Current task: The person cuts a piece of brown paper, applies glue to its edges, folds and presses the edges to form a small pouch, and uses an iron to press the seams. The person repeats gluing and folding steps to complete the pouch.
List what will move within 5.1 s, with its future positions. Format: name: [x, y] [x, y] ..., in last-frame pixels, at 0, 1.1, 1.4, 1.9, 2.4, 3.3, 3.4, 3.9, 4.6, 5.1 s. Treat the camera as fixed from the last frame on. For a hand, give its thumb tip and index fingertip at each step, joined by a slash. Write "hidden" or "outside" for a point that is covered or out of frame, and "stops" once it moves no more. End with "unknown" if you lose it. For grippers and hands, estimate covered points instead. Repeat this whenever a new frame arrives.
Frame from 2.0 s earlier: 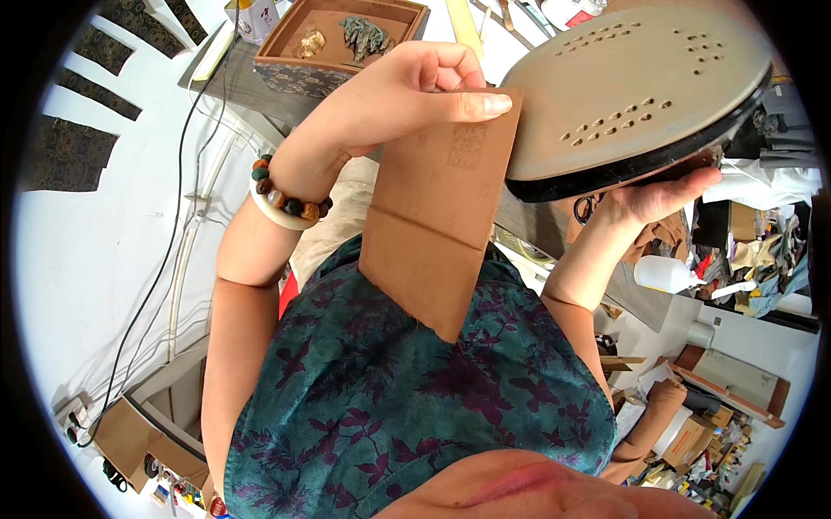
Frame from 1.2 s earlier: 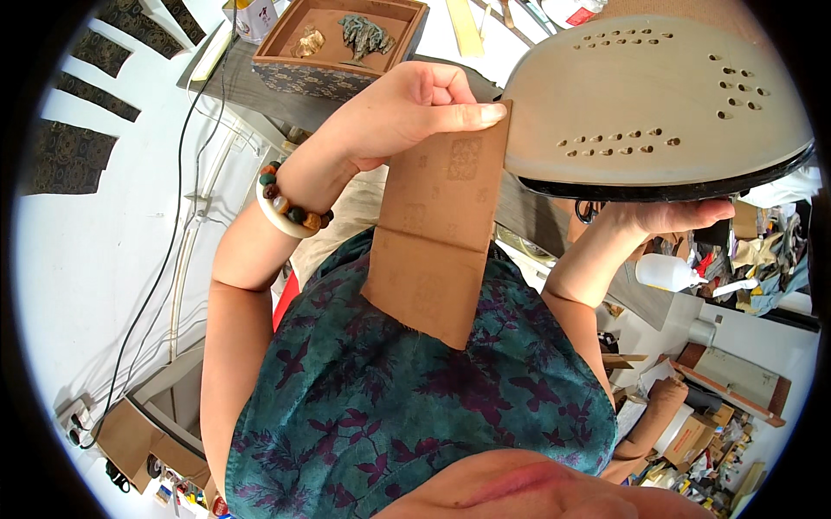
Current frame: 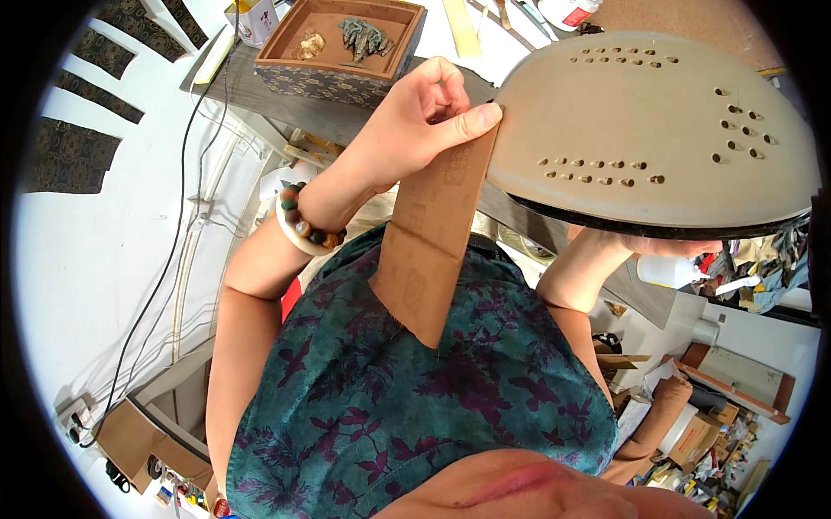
clothes iron: [649, 132] [643, 141] [649, 142] [646, 135] [567, 114] outside outside outside stops
brown sheet with beige backing: [431, 234] [442, 237] [440, 240] [443, 239] [418, 142] [335, 68] [348, 48] [297, 27] [417, 25] [539, 47]
left hand: [486, 113]/[462, 109] [484, 178]/[463, 138] [488, 169]/[462, 130] [485, 161]/[470, 117] [455, 55]/[434, 64] [251, 64]/[249, 51] [261, 63]/[259, 47] [275, 41]/[245, 43] [361, 31]/[313, 24] [315, 72]/[315, 58]
right hand: [719, 248]/[703, 156] [694, 248]/[701, 174] [694, 244]/[699, 175] [705, 217]/[698, 156] [667, 113]/[628, 76] outside outside outside [479, 43]/[506, 7] [576, 93]/[609, 73]

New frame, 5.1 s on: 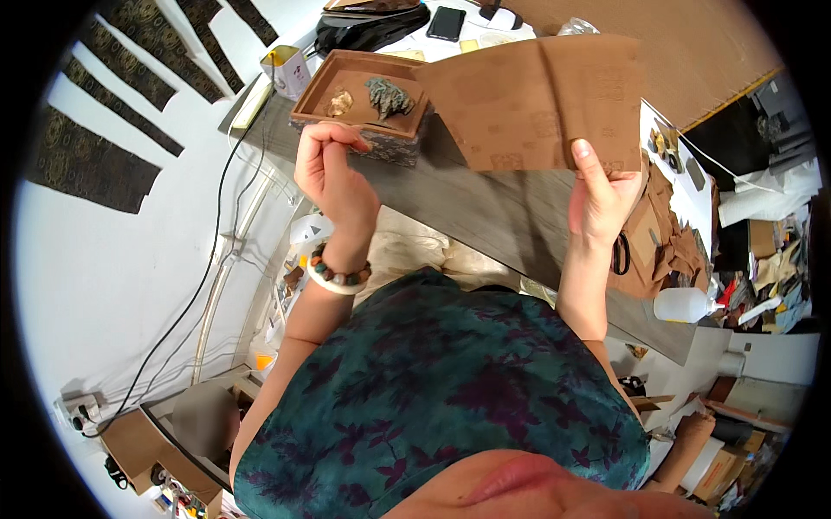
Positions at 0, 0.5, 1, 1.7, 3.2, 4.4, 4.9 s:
brown sheet with beige backing: [539, 104] [485, 179] [497, 190] [476, 188] [478, 188] [494, 173] [500, 186]
wooden-handled glue brush: [511, 63] [511, 63] [515, 59] [608, 19] [612, 25] [644, 152] [623, 166]
left hand: [346, 132]/[345, 120] [448, 206]/[457, 190] [461, 213]/[532, 179] [493, 233]/[507, 167] [493, 232]/[505, 165] [503, 236]/[506, 131] [511, 255]/[508, 143]
right hand: [574, 145]/[604, 120] [538, 200]/[519, 182] [519, 68]/[524, 69] [615, 15]/[617, 16] [621, 20]/[617, 17] [690, 161]/[689, 153] [666, 172]/[666, 163]

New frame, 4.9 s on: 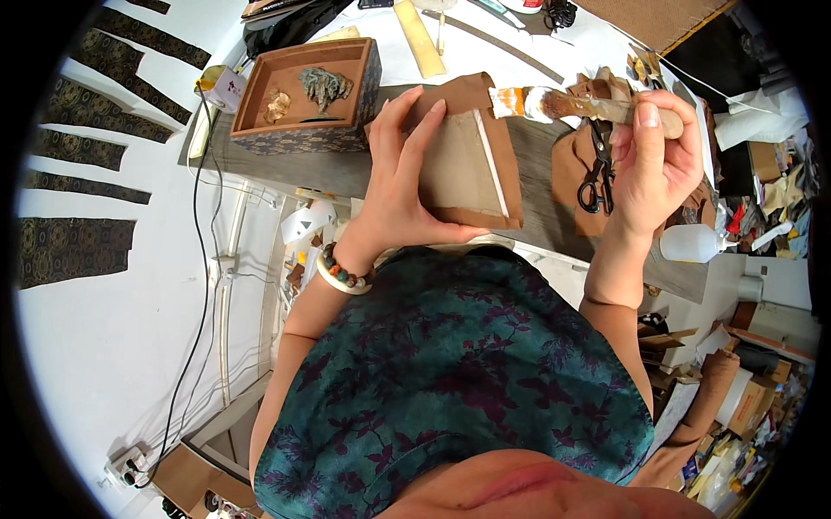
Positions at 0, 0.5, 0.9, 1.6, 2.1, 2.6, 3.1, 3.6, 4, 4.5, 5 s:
brown sheet with beige backing: [449, 156] [448, 158] [431, 134] [425, 126] [412, 130] [409, 134] [408, 133] [411, 139] [409, 147] [414, 157] [417, 164]
wooden-handled glue brush: [584, 108] [586, 98] [598, 159] [589, 183] [564, 168] [555, 190] [557, 181] [555, 152] [584, 97] [595, 108] [578, 114]
left hand: [481, 228]/[445, 107] [484, 230]/[445, 112] [470, 202]/[416, 84] [470, 189]/[407, 77] [466, 189]/[442, 78] [448, 184]/[417, 76] [449, 181]/[417, 71] [455, 185]/[425, 80] [454, 197]/[444, 93] [459, 208]/[463, 108] [462, 212]/[472, 120]
right hand: [645, 106]/[644, 95] [641, 103]/[648, 92] [683, 170]/[681, 150] [657, 178]/[657, 165] [619, 165]/[625, 155] [608, 183]/[623, 168] [612, 188]/[628, 175] [610, 150]/[622, 133] [633, 133]/[646, 119] [643, 132]/[653, 121] [628, 113]/[626, 110]

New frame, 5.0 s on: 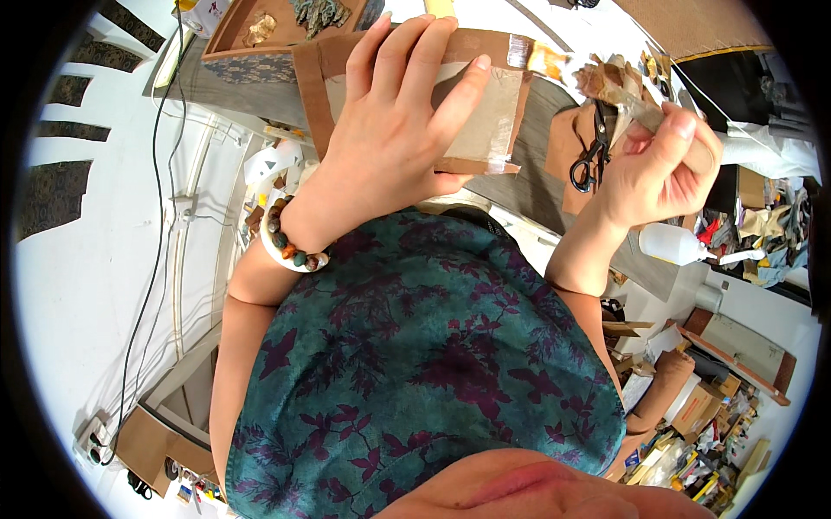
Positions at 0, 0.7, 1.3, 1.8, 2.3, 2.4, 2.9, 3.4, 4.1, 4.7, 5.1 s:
brown sheet with beige backing: [418, 104] [419, 101] [421, 96] [419, 95] [421, 93] [422, 90] [420, 93] [411, 90] [408, 83] [455, 104] [450, 94]
wooden-handled glue brush: [617, 91] [625, 94] [579, 96] [581, 104] [595, 129] [615, 119] [595, 154] [579, 179] [565, 186] outside hidden
left hand: [458, 166]/[497, 66] [449, 166]/[491, 72] [461, 162]/[497, 56] [456, 159]/[489, 49] [461, 160]/[487, 44] [461, 158]/[489, 44] [462, 162]/[488, 47] [463, 156]/[462, 34] [455, 152]/[456, 29] [456, 153]/[510, 90] [448, 110]/[465, 88]
right hand: [672, 108]/[668, 104] [670, 102]/[670, 98] [654, 115]/[639, 114] [644, 117]/[633, 119] [656, 145]/[640, 149] [673, 175]/[656, 161] [628, 155]/[627, 157] [608, 178]/[619, 178] [593, 191]/[609, 200] outside outside

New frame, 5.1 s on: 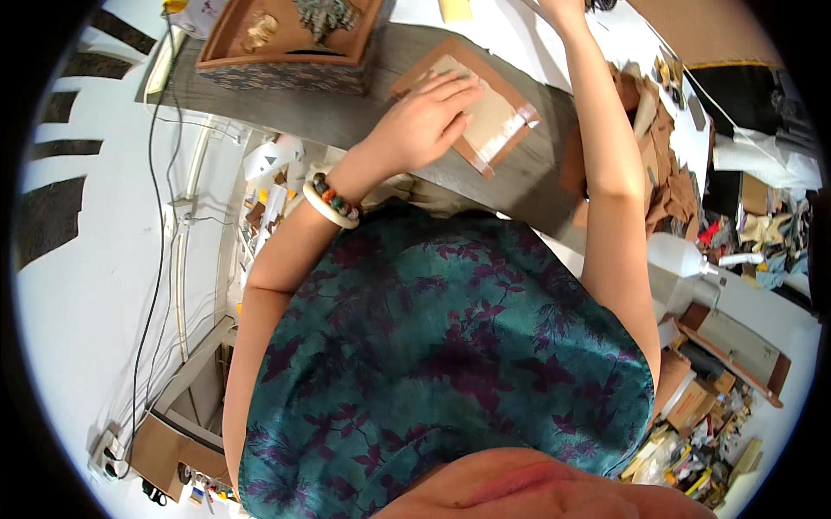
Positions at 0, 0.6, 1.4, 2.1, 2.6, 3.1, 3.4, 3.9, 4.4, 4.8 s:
brown sheet with beige backing: [467, 104] [474, 123] [475, 122] [470, 124] [470, 125] [470, 124] stops
left hand: [465, 121]/[483, 98] [456, 122]/[481, 119] [468, 131]/[489, 118] [482, 193]/[487, 169] [480, 181]/[475, 174] [481, 176]/[474, 170] [479, 175]/[474, 170] [479, 170]/[474, 168] [478, 166]/[472, 166] [477, 165]/[473, 161]
right hand: outside [564, 156]/[565, 152] [546, 158]/[551, 150] [500, 185]/[505, 177] [497, 187]/[508, 173] [497, 181]/[506, 168] [494, 180]/[505, 173] [495, 169]/[504, 168] stops

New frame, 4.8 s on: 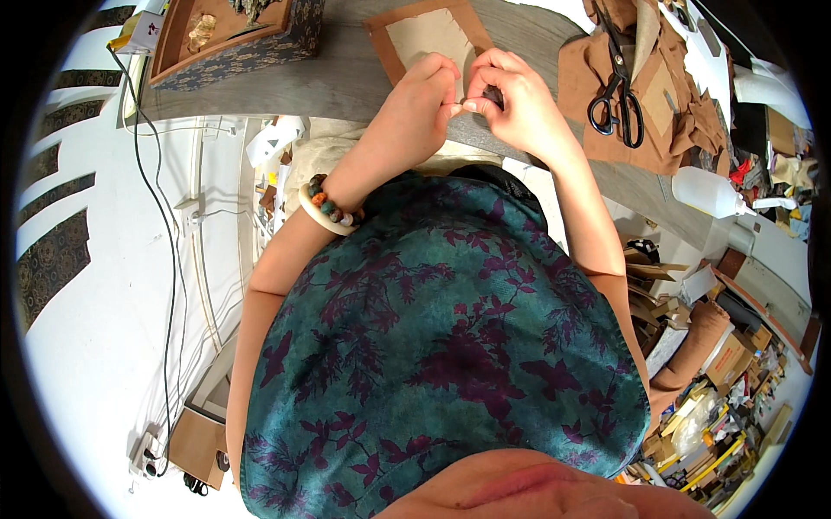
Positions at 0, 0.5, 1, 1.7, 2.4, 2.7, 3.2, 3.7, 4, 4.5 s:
brown sheet with beige backing: [432, 57] [433, 58] [434, 60] [440, 70] [434, 106] [423, 117] [420, 131] stops
left hand: [455, 105]/[447, 101] [465, 107]/[448, 98] [437, 85]/[451, 78] [411, 37]/outside [394, 12]/[435, 5] [383, 24]/[426, 14] [376, 32]/[428, 18] [383, 35]/[426, 12] [379, 42]/[423, 9] [407, 52]/[425, 5]
right hand: [474, 103]/[482, 99] [470, 103]/[478, 98] [469, 104]/[468, 78] [480, 67]/[464, 20] [455, 36]/[442, 33] [435, 46]/[427, 50] [435, 51]/[424, 48] [438, 43]/[421, 55] stops

